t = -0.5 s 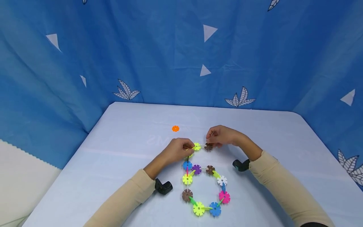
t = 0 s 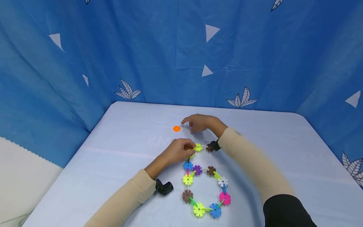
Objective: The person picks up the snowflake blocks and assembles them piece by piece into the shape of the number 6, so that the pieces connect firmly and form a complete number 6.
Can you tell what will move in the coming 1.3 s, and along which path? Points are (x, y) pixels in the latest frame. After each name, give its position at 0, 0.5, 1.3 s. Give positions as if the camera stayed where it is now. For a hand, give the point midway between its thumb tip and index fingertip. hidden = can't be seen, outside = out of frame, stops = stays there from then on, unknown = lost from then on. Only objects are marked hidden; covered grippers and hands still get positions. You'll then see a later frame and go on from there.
orange snowflake block: (177, 129) (184, 131) (222, 144)
right hand: (185, 129) (183, 133) (221, 147)

